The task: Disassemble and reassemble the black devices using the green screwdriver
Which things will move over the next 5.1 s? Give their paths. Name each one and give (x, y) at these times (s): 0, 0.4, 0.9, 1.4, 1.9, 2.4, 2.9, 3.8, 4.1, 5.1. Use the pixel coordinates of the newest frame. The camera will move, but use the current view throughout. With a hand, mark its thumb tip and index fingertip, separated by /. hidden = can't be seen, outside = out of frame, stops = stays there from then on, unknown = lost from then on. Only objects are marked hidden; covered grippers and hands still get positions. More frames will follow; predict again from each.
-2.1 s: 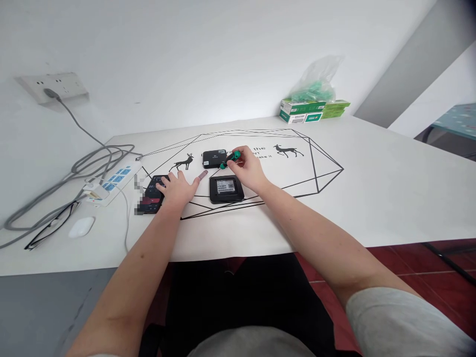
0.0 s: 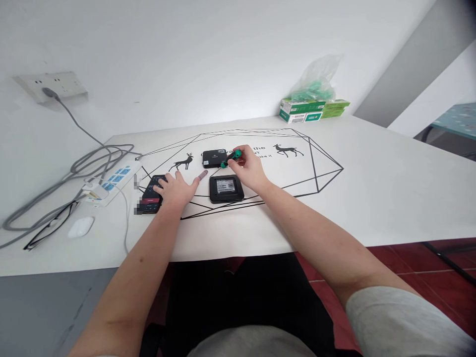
green and black screwdriver: (229, 159) (232, 155) (236, 158) (234, 160) (233, 162) (237, 156) (235, 155) (221, 165) stops
small red and blue screwdriver: (202, 176) (202, 176) (202, 176) (202, 176) (202, 176) (202, 176) (202, 176) (190, 176) stops
left hand: (196, 176)/(177, 175) (202, 177)/(192, 169) (208, 184)/(214, 182) (211, 186)/(215, 182) (214, 191)/(217, 184) (207, 183)/(211, 182) (201, 182)/(201, 179) (192, 177)/(193, 175) (207, 191)/(212, 192) (205, 197)/(216, 197)
right hand: (228, 161)/(234, 154) (233, 156)/(238, 148) (237, 158)/(239, 146) (237, 162)/(236, 149) (234, 164)/(234, 152) (238, 156)/(241, 146) (236, 156)/(240, 147) (223, 169)/(225, 162) (227, 164)/(230, 157) (225, 166)/(229, 158)

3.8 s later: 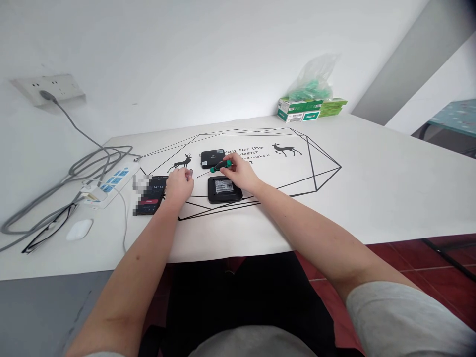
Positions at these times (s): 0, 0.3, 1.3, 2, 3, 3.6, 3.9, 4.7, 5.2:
green and black screwdriver: (219, 166) (224, 161) (221, 163) (252, 150) (255, 148) (245, 150) (242, 151) (237, 155) (241, 156)
left hand: (191, 177)/(191, 176) (205, 192)/(211, 192) (204, 198)/(215, 197) (226, 202)/(220, 174) (231, 204)/(230, 176) (233, 206)/(232, 175) (229, 210)/(224, 173) (226, 208)/(214, 175) (225, 207)/(213, 175)
right hand: (221, 170)/(223, 162) (225, 164)/(229, 157) (223, 166)/(227, 159) (254, 148)/(254, 141) (257, 147)/(262, 135) (242, 146)/(246, 133) (238, 147)/(241, 134) (241, 147)/(233, 139) (231, 151)/(241, 142)

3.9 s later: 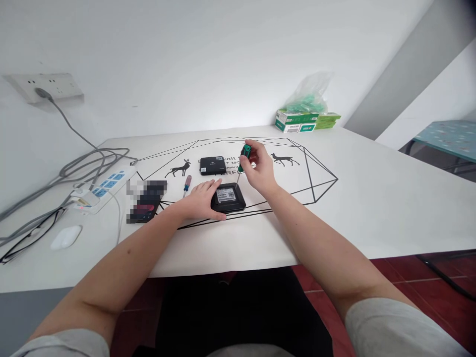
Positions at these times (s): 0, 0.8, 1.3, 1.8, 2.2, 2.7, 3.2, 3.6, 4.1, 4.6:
left hand: (228, 219)/(224, 181) (225, 217)/(213, 182) stops
right hand: (240, 156)/(243, 143) (242, 157)/(235, 148) (233, 160)/(242, 150) (244, 152)/(239, 148) (236, 156)/(247, 151) (243, 153)/(237, 150) (241, 155)/(236, 150) (233, 159)/(243, 152) (241, 154)/(238, 152) (237, 155)/(235, 150)

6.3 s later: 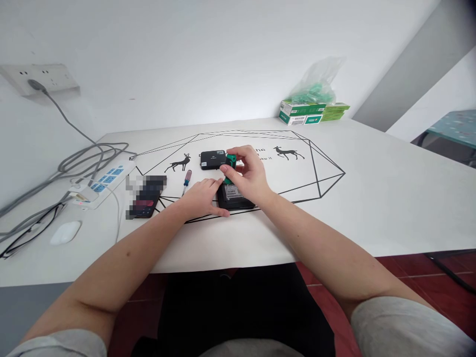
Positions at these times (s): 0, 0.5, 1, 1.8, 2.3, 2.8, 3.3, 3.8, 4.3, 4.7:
green and black screwdriver: (229, 171) (227, 172) (227, 171) (227, 173) (228, 172) (230, 173) (228, 174) (230, 172) (228, 172) (236, 162)
right hand: (220, 167)/(224, 154) (228, 164)/(223, 156) (232, 162)/(226, 156) (223, 169)/(219, 159) (232, 159)/(227, 156) (221, 169)/(231, 160) (230, 162)/(221, 158) (221, 170)/(231, 158) (224, 168)/(224, 158) (232, 155)/(235, 144)

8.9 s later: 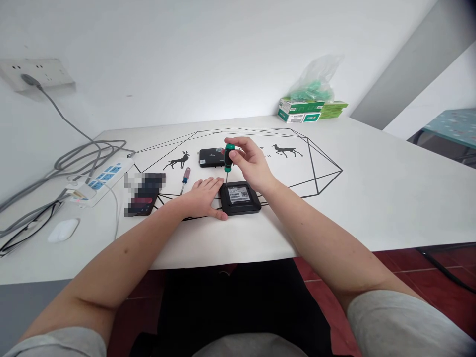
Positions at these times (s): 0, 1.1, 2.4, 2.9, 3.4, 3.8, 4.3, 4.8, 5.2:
green and black screwdriver: (228, 160) (250, 152) (258, 162) stops
black box-shaped device: (240, 197) (240, 197) (223, 179) (230, 180) (239, 163) (237, 153) stops
black box-shaped device: (212, 157) (212, 157) (212, 157) (212, 157) (212, 157) (212, 157) (212, 157) (207, 167) (221, 176)
left hand: (231, 220)/(224, 179) (231, 219)/(223, 179) (229, 204)/(222, 170) (229, 203)/(222, 177) (223, 194)/(218, 181) (222, 193)/(218, 181) (220, 189)/(218, 181) (210, 176)/(211, 168) (211, 173)/(209, 160)
right hand: (228, 152)/(227, 144) (243, 146)/(245, 135) (218, 168)/(220, 157) (228, 201)/(216, 172) (237, 178)/(235, 162) (234, 165)/(233, 152) (218, 146)/(221, 143) (200, 181)/(201, 162) (214, 191)/(209, 155)

